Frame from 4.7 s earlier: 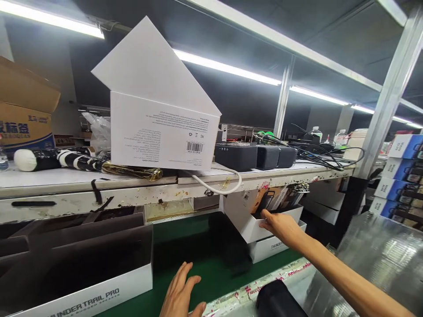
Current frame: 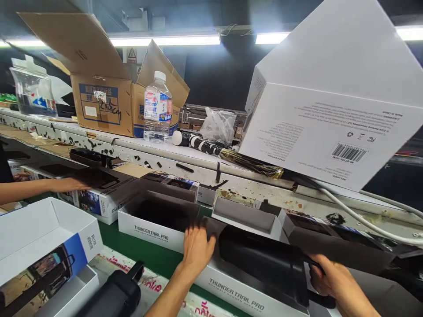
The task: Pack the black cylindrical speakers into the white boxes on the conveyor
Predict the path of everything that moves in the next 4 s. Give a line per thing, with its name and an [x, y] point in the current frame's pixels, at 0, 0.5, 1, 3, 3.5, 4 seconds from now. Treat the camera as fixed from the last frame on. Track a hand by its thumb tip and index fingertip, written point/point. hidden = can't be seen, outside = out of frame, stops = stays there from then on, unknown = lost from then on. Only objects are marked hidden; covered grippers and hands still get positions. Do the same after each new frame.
black cylindrical speaker: [263, 264] [237, 259] [226, 254] [219, 255] [210, 244] [208, 230]
white Thunder Trail Pro box: [254, 277] [243, 266] [245, 268] [217, 266] stops
clear plastic insert tray: hidden hidden [364, 310] [364, 310] [270, 242] [248, 255]
left hand: [212, 234]/[207, 223] [202, 237]/[201, 235] [206, 237]/[204, 228] [232, 282]/[232, 247] [222, 272]/[232, 231] [215, 249]/[217, 211]
right hand: [305, 249]/[324, 278] [261, 240]/[266, 257] [257, 251]/[249, 249] unknown

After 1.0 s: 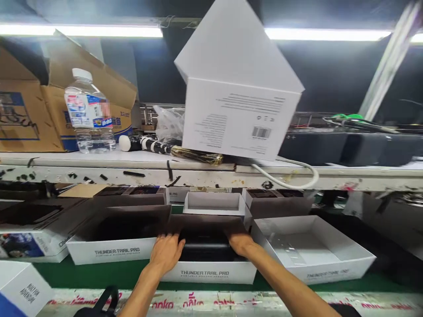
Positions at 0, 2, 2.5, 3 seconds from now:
black cylindrical speaker: [206, 246] [199, 250] [190, 242] [185, 230]
white Thunder Trail Pro box: [208, 254] [178, 263] stops
clear plastic insert tray: [301, 248] [301, 248] [238, 222] [223, 239]
left hand: [181, 238]/[179, 230] [210, 270]/[208, 238] [201, 264]/[206, 223] [188, 246]/[187, 209]

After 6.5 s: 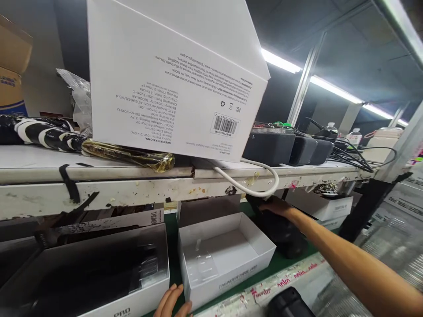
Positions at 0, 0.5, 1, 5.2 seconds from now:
black cylindrical speaker: hidden [265, 280] [225, 289] [195, 255]

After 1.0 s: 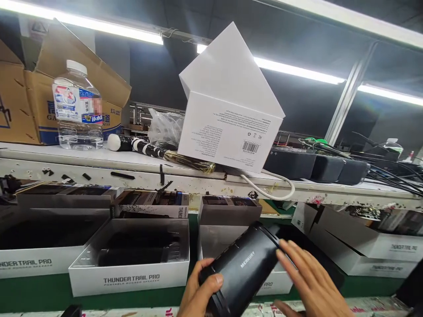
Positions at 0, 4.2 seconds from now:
black cylindrical speaker: [243, 269] [218, 245]
left hand: [218, 276]/[215, 263] [226, 266]/[228, 228]
right hand: [276, 296]/[263, 258] [243, 241]/[245, 231]

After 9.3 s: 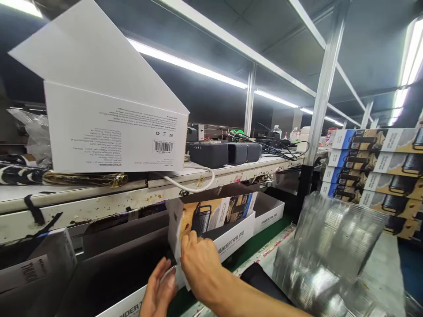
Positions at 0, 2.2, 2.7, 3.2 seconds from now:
black cylindrical speaker: hidden [215, 263] [215, 267] [234, 251]
white Thunder Trail Pro box: [217, 231] [182, 248] [171, 255] [169, 249]
right hand: [192, 260]/[185, 249] [219, 239]/[222, 232] [201, 249]/[208, 239] [230, 228]/[229, 242]

